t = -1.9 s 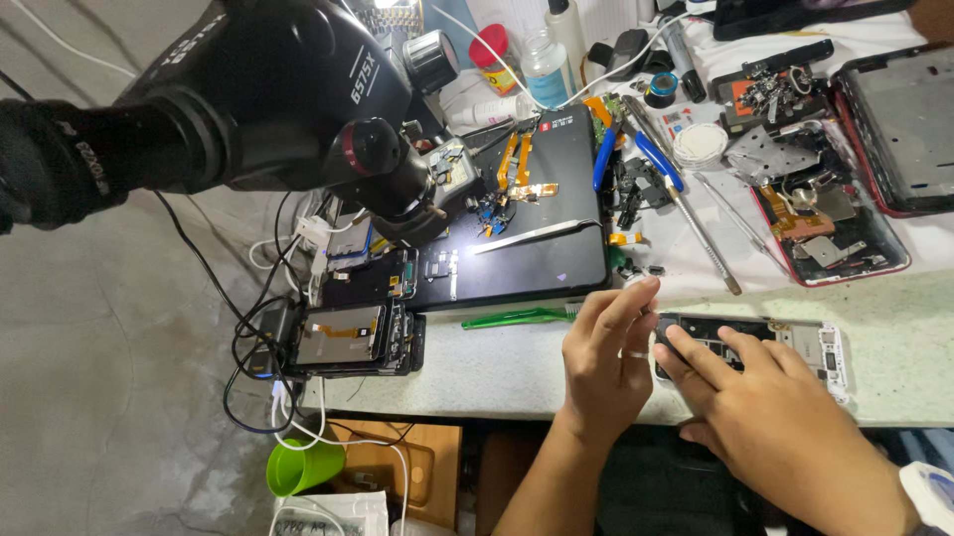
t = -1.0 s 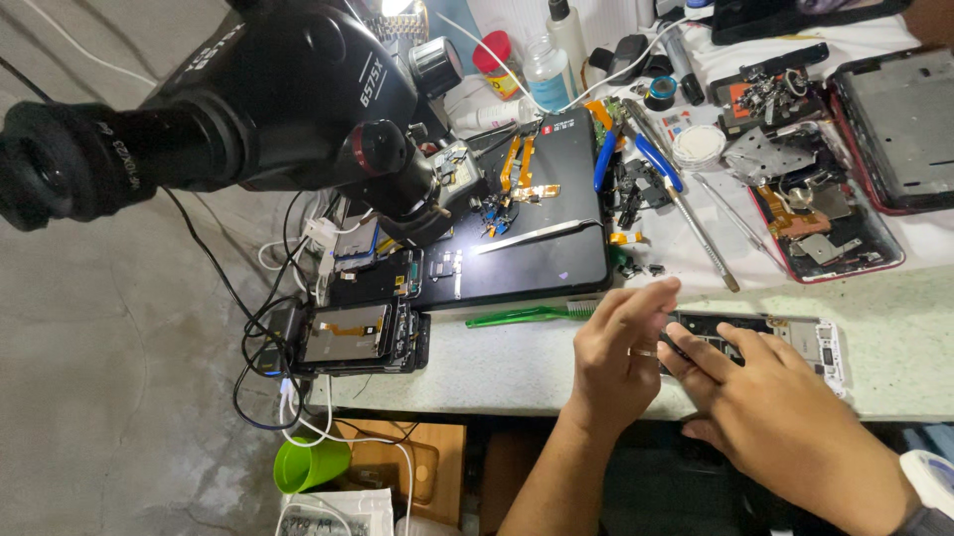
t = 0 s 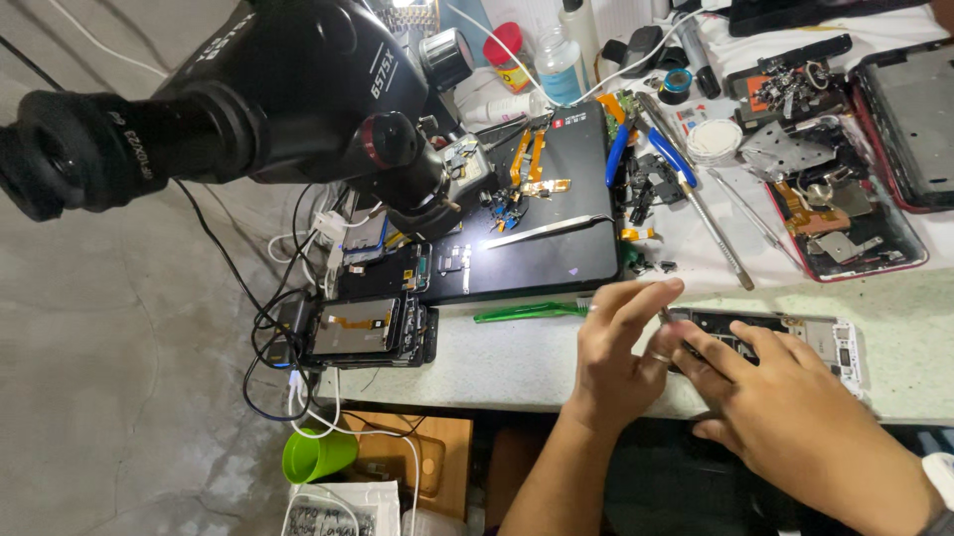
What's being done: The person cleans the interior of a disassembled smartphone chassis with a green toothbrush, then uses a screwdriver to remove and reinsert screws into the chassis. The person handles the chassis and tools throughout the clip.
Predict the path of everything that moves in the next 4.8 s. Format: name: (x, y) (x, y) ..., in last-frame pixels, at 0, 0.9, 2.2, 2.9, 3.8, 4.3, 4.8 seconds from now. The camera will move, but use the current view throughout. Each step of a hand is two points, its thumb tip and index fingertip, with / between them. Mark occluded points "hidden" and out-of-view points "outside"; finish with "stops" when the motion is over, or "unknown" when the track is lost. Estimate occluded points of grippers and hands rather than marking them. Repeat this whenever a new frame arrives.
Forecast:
silver precision screwdriver with red cap: (665, 316) hidden (651, 304) (578, 323) (582, 324) (586, 318) (585, 315)
white smartphone chassis with orange flex cable: (763, 348) (761, 349) (754, 350) (698, 349) stops
left hand: (674, 317)/(666, 282) (669, 317)/(683, 283) (655, 313)/(640, 273) (575, 318)/(527, 301) (581, 313)/(533, 295) stops
right hand: (695, 431)/(677, 351) (695, 432)/(687, 360) (700, 436)/(696, 369) (656, 353)/(673, 339) (646, 353)/(647, 337) (649, 346)/(656, 339) (650, 336)/(655, 331)

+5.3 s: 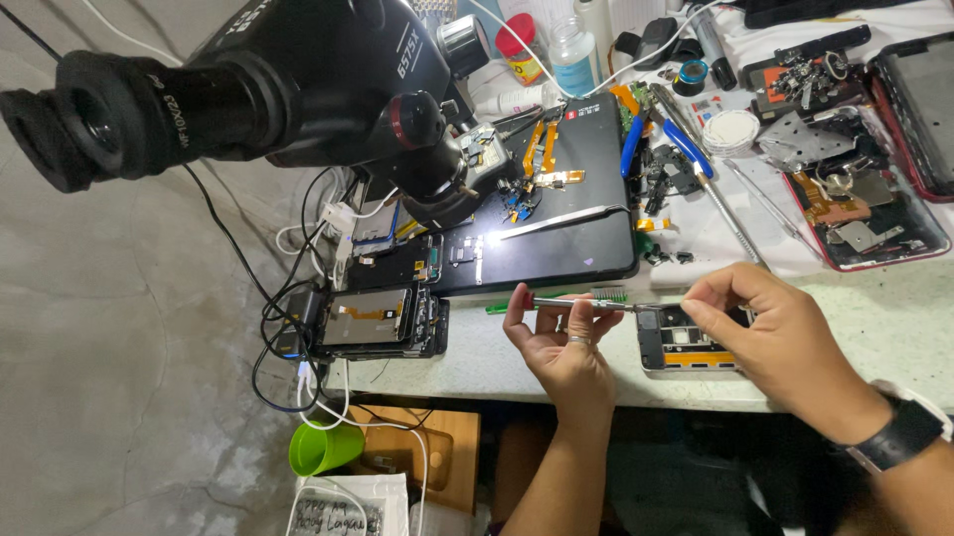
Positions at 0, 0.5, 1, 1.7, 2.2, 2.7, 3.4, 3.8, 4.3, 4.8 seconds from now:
silver precision screwdriver with red cap: (590, 304) (596, 305) (595, 307) (595, 308) (594, 307) (595, 306) (597, 308) (596, 311) (592, 309) (615, 306)
left hand: (581, 304)/(530, 284) (588, 306)/(536, 285) (588, 307)/(535, 286) (593, 307)/(537, 288) (591, 308)/(535, 285) (594, 309)/(534, 285) (597, 311)/(538, 289) (602, 312)/(538, 292) (597, 310)/(532, 292) (633, 314)/(590, 283)
right hand: (692, 310)/(694, 306) (680, 318)/(682, 317) (681, 319)/(681, 317) (677, 319)/(685, 310) (678, 321)/(681, 313) (681, 322)/(676, 317) (681, 325)/(682, 320) (679, 323)/(683, 313) (680, 323)/(683, 301) (704, 433)/(677, 355)

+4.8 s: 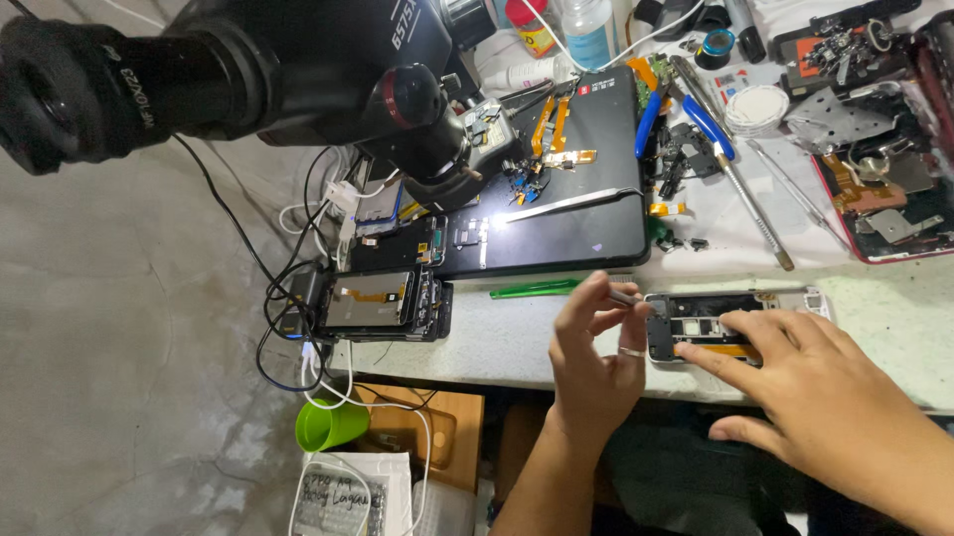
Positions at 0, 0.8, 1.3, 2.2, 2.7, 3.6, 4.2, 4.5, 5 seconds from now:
silver precision screwdriver with red cap: (625, 299) (652, 292) (662, 299) (680, 306) (688, 303) (687, 313) (675, 303) (675, 305) (683, 303)
white smartphone chassis with orange flex cable: (738, 328) (747, 327) (747, 329) (754, 333) (756, 336) stops
left hand: (644, 308)/(598, 275) (668, 304)/(651, 263) (673, 307)/(658, 267) (699, 303)/(683, 276) (678, 299)/(675, 275) (674, 306)/(676, 276) (675, 306)/(669, 277) (677, 304)/(665, 277) (691, 308)/(692, 272)
right hand: (716, 432)/(690, 349) (717, 435)/(689, 345) (718, 437)/(693, 349) (724, 440)/(701, 349) (726, 435)/(696, 340) (725, 452)/(692, 360) (725, 459)/(697, 362) (724, 455)/(697, 360) (716, 455)/(685, 357)

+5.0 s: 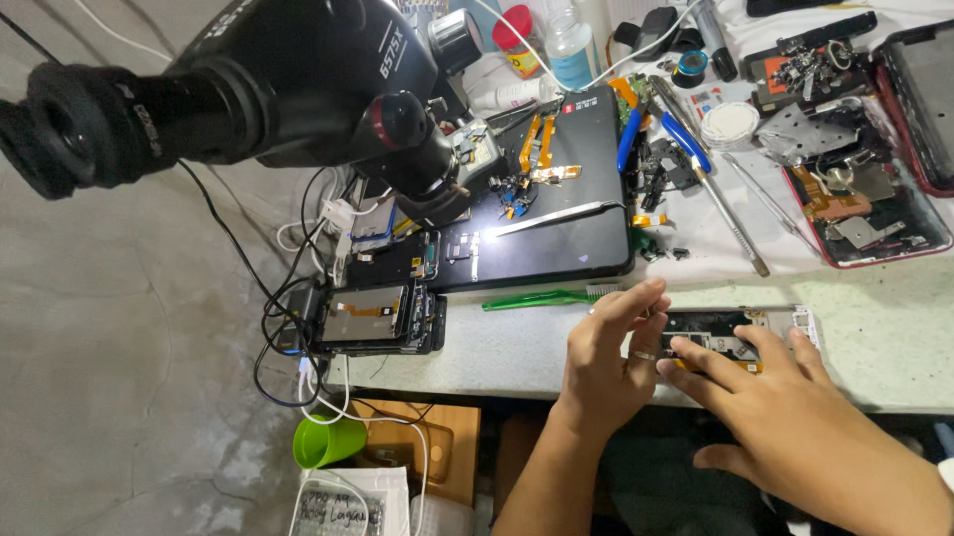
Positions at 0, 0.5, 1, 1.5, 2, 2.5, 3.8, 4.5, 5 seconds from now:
silver precision screwdriver with red cap: (651, 310) (653, 312) (646, 310) (594, 300) (590, 303) stops
white smartphone chassis with orange flex cable: (730, 342) (724, 336) (725, 334) (716, 322) (698, 320) stops
left hand: (660, 314)/(658, 280) (665, 318)/(652, 281) (657, 310)/(646, 280) (583, 291)/(536, 277) (591, 294)/(543, 281) (602, 300)/(552, 280) (576, 300)/(536, 283) (566, 315)/(528, 299) (570, 317)/(531, 302)
right hand: (692, 457)/(660, 361) (697, 448)/(667, 363) (703, 446)/(676, 363) (687, 423)/(658, 346) (674, 322)/(678, 304) (668, 330)/(670, 319) (686, 322)/(694, 308) (704, 297)/(696, 275) (705, 305)/(702, 280)

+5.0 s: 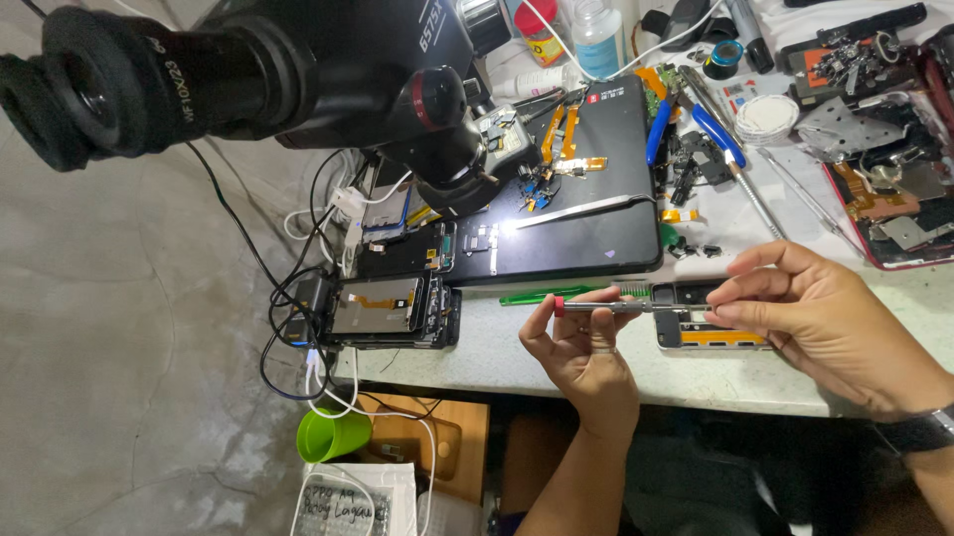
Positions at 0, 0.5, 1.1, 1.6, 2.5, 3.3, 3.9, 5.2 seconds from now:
silver precision screwdriver with red cap: (626, 305) (634, 314) (642, 318) (650, 322) (632, 314) stops
left hand: (602, 314)/(560, 297) (615, 325)/(570, 309) (631, 331)/(589, 316) (640, 334)/(601, 322) (614, 323)/(568, 307) (617, 325)/(571, 309) (616, 326)/(571, 313) (635, 321)/(569, 306)
right hand: (740, 304)/(736, 278) (736, 313)/(733, 282) (729, 322)/(722, 285) (733, 322)/(724, 282) (733, 310)/(728, 271) stops

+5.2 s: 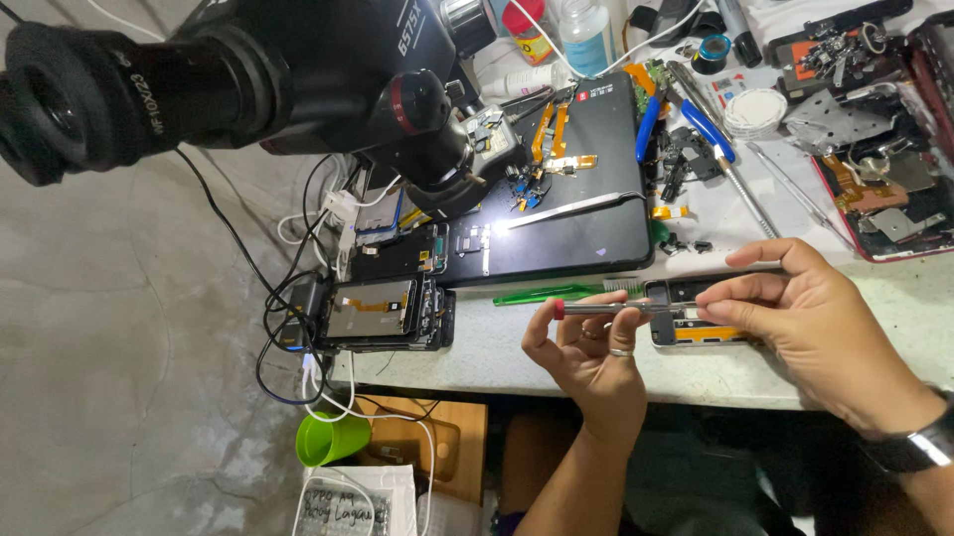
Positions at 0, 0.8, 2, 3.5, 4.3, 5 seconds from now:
silver precision screwdriver with red cap: (622, 308) (628, 316) (627, 315) (603, 302) (655, 298) (659, 296)
white smartphone chassis with orange flex cable: (732, 311) (732, 311) (732, 311) (732, 311) (761, 318) (760, 316)
left hand: (629, 317)/(563, 302) (643, 324)/(575, 315) (643, 325)/(571, 316) (611, 308)/(554, 278) (657, 308)/(646, 275) (662, 310)/(653, 280)
right hand: (730, 300)/(734, 265) (733, 295)/(729, 269) (728, 295)/(720, 273) (716, 355)/(715, 318) (711, 418)/(687, 336) (708, 417)/(685, 338)

